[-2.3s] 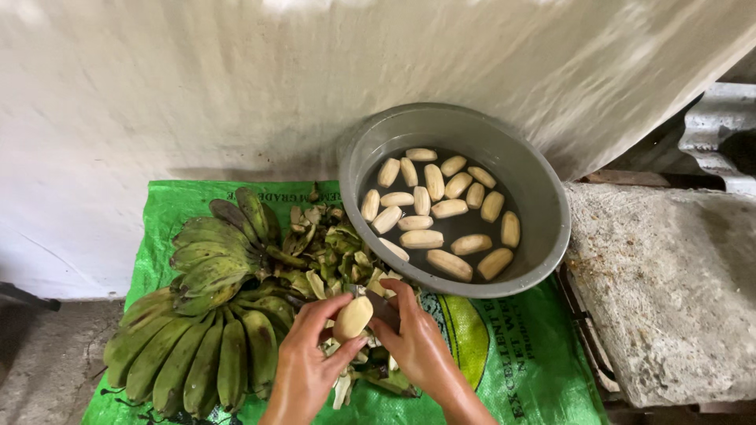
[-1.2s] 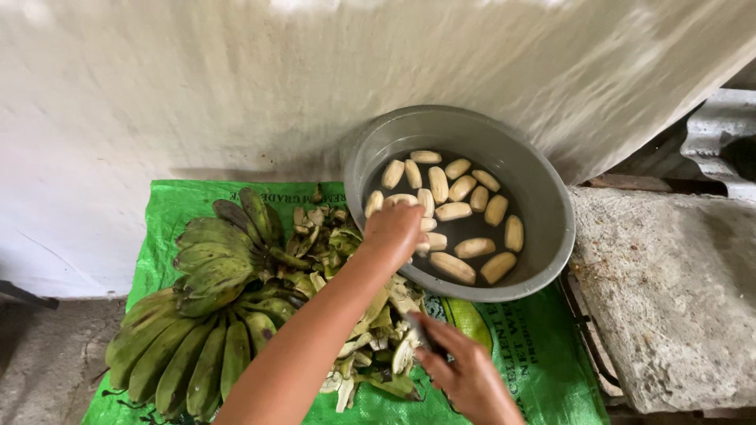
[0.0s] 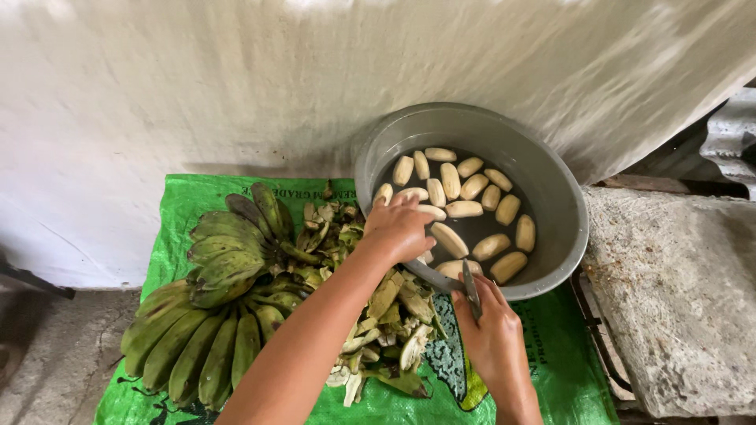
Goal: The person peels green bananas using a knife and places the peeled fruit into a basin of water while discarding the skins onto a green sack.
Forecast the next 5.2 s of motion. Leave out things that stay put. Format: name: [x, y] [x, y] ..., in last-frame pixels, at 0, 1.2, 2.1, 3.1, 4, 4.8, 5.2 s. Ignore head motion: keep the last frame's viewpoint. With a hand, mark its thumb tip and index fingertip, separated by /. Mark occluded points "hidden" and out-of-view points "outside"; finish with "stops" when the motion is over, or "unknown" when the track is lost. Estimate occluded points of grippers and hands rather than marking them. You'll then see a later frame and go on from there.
knife with yellow handle: [471, 292] [466, 291] [469, 293] [470, 294] [439, 289] [263, 248] [298, 236]
small bunch of green bananas: [229, 255] [229, 255] [229, 255] [229, 255] [257, 242] stops
left hand: [431, 244]/[428, 223] [424, 252]/[409, 241] [431, 254]/[456, 238] [407, 201]/[412, 174] [290, 260]/[269, 236] [252, 257]/[234, 233] [228, 223]/[215, 212]
right hand: [457, 292]/[467, 276] [453, 294]/[468, 279] [456, 295]/[468, 282] [454, 296]/[471, 281] [422, 295]/[430, 262] [264, 284]/[277, 242] [274, 250]/[287, 220]

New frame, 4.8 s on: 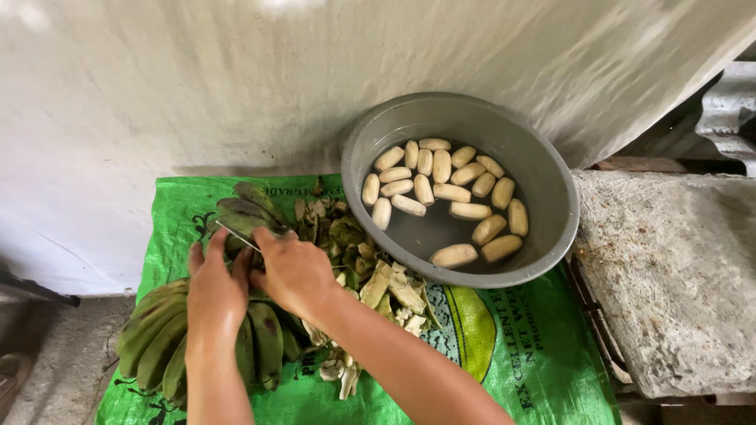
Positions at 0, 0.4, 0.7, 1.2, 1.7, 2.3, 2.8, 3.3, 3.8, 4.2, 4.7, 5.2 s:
knife with yellow handle: [250, 243] [284, 229] [310, 219] [314, 243] [335, 250] [357, 265] [375, 276] [298, 253] [337, 264] [331, 248] [325, 238] [283, 216]
small bunch of green bananas: [240, 236] [235, 238] [225, 227] [232, 216] [243, 194] [254, 197] [257, 195] [249, 188] [260, 211] [268, 219] [269, 219] [263, 216]
green banana: hidden [271, 227] [279, 221] [275, 235] [283, 239] [289, 233] [293, 230] [305, 265] [322, 351] [296, 394] stops
green banana: hidden hidden hidden hidden hidden hidden hidden [240, 204] [266, 228] [289, 233] stops
left hand: [242, 253]/[222, 230] [215, 220]/[203, 210] [199, 198]/[190, 195] [220, 189]/[204, 178] [231, 154]/[217, 149] [255, 162]/[240, 152] [255, 155]/[239, 150] [242, 146]/[224, 144] [270, 180]/[245, 177] [284, 194]/[251, 188] [284, 195]/[251, 190] [271, 191]/[241, 191]
right hand: [253, 278]/[264, 237] [260, 244]/[272, 213] [285, 230]/[290, 206] [280, 241]/[304, 230] [304, 248]/[314, 257] [274, 251]/[310, 195] [287, 260]/[319, 228] [293, 287]/[326, 286] [336, 291]/[354, 280] [330, 266]/[340, 242] [315, 254]/[339, 253] [259, 257]/[300, 222]

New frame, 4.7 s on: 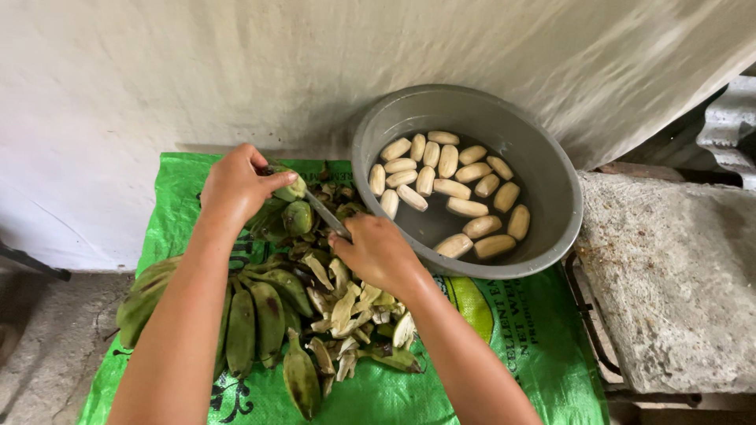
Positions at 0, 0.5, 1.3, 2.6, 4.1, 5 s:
knife with yellow handle: [334, 224] [292, 201] [337, 217] hidden [287, 238] [324, 258]
small bunch of green bananas: [279, 203] [273, 199] [238, 201] [275, 191] [266, 185] [237, 184]
green banana: [298, 217] [297, 215] [295, 211] [306, 217] [292, 224] [299, 260]
green banana: hidden hidden hidden [295, 166] [285, 171] [253, 163]
left hand: [293, 180]/[259, 173] [279, 175]/[249, 173] [218, 145]/[212, 149] [275, 164]/[253, 148] [252, 150]/[235, 140] [212, 143]/[204, 127]
right hand: [325, 240]/[347, 241] [267, 241]/[308, 207] [308, 213]/[329, 249] [304, 243]/[330, 204] [280, 253]/[314, 239] [303, 288]/[336, 270]

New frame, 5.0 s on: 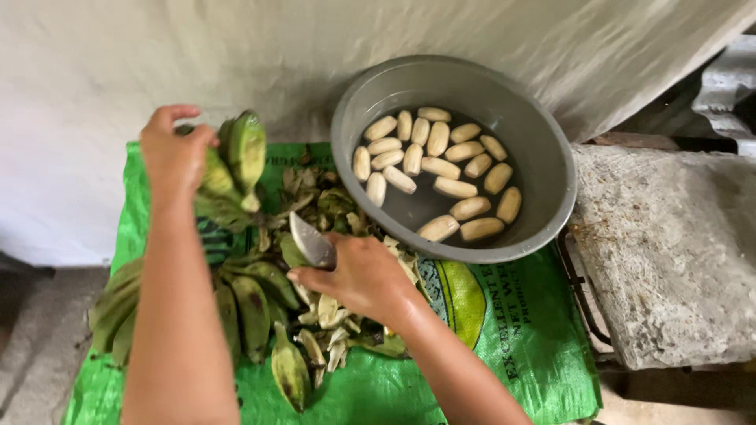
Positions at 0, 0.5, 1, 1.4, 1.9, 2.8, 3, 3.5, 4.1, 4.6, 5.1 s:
knife with yellow handle: [319, 249] [311, 306] [325, 184] [312, 193] [341, 249] [303, 194] [309, 188] [305, 192] [314, 232] [334, 243] [369, 247]
small bunch of green bananas: [230, 174] [245, 184] [257, 201] [250, 195] [246, 181] [260, 201] [266, 203] [263, 199] [250, 196] [222, 227] [224, 172]
green banana: [293, 251] [289, 307] [305, 325] stops
green banana: [247, 151] [267, 162] [289, 188] [278, 179] [318, 243] [326, 309] stops
green banana: hidden hidden hidden hidden [249, 149] [269, 170] [281, 183] [290, 201] [297, 229] [301, 241] [327, 233]
left hand: [205, 131]/[196, 114] [234, 136]/[238, 130] [270, 155]/[279, 152] [252, 141]/[257, 140] [219, 120]/[220, 123] [258, 136]/[257, 115] [258, 136]/[255, 120] [264, 168]/[242, 156] [244, 168]/[232, 175] [225, 207]/[197, 178] [227, 164]/[202, 150]
right hand: [297, 279]/[332, 261] [292, 338]/[329, 284] [294, 174]/[320, 156] [290, 210]/[310, 174] [331, 263]/[356, 241] [263, 193]/[273, 166] [264, 182]/[276, 161] [293, 221]/[312, 177] [305, 250]/[333, 241] [311, 249]/[341, 255] [338, 247]/[367, 256]

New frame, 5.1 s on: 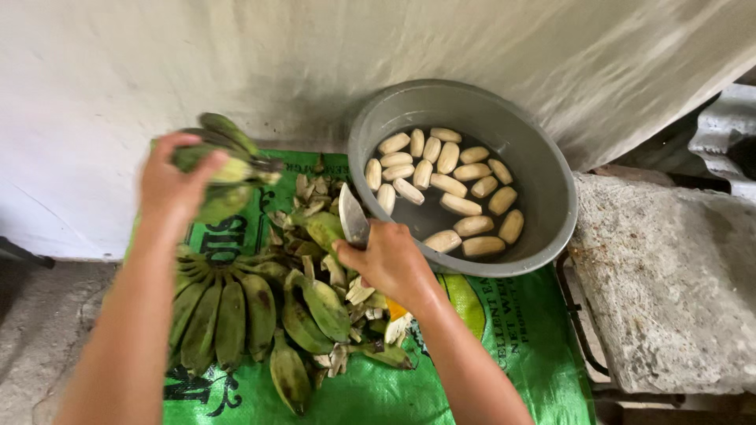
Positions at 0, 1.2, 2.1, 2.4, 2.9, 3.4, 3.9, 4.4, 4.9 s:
knife with yellow handle: [366, 246] [371, 262] [331, 289] [334, 289] [339, 282] [329, 197] [327, 223] [326, 239] [319, 230]
small bunch of green bananas: [222, 169] [236, 193] stops
green banana: [289, 374] [289, 374] [282, 363] [292, 365] [280, 367] [315, 201] [320, 202] [315, 221] [319, 217]
green banana: [326, 230] [272, 233] [228, 247] stops
left hand: [226, 162]/[200, 147] [294, 247]/[262, 230] [297, 373]/[264, 369] [316, 383]/[274, 350] [299, 390]/[275, 340] [324, 219]/[311, 182] [320, 232]/[312, 186] [316, 250]/[312, 199] [325, 248]/[311, 203]
right hand: [336, 245]/[364, 255] [353, 268]/[371, 237] [329, 313]/[347, 300] [328, 299]/[341, 284] [336, 294]/[343, 279] [347, 211]/[347, 184] [330, 242]/[339, 177] [327, 256]/[339, 201] [327, 246]/[338, 197]

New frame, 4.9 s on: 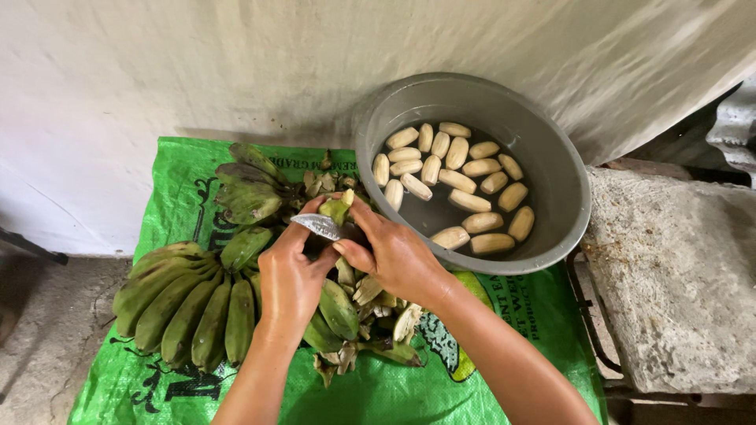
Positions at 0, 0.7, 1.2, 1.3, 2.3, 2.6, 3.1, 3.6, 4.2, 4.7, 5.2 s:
knife with yellow handle: [331, 230] [332, 245] [327, 218] [326, 222] [352, 244] [346, 241] [350, 243] [361, 228] [334, 219] [338, 234] [331, 228]
green banana: [331, 217] [325, 240] [337, 210] [335, 211] [317, 240] [312, 240] [290, 226] [310, 231] [320, 208] stops
left hand: [337, 248]/[323, 203] [322, 267]/[324, 224] [328, 238]/[318, 207] [327, 241]/[320, 210] [304, 244]/[308, 217] [311, 237]/[313, 219] [285, 225]/[281, 209] [314, 249]/[290, 210] [325, 231]/[312, 197] [322, 240]/[314, 202] [324, 239]/[314, 205]
right hand: [339, 246]/[349, 197] [341, 266]/[339, 218] [340, 238]/[350, 211] [341, 241]/[345, 208] [354, 247]/[347, 220] [339, 235]/[335, 230] [343, 226]/[335, 221] [335, 221]/[331, 219] [333, 235]/[346, 183] [333, 253]/[343, 187] [324, 244]/[338, 191]

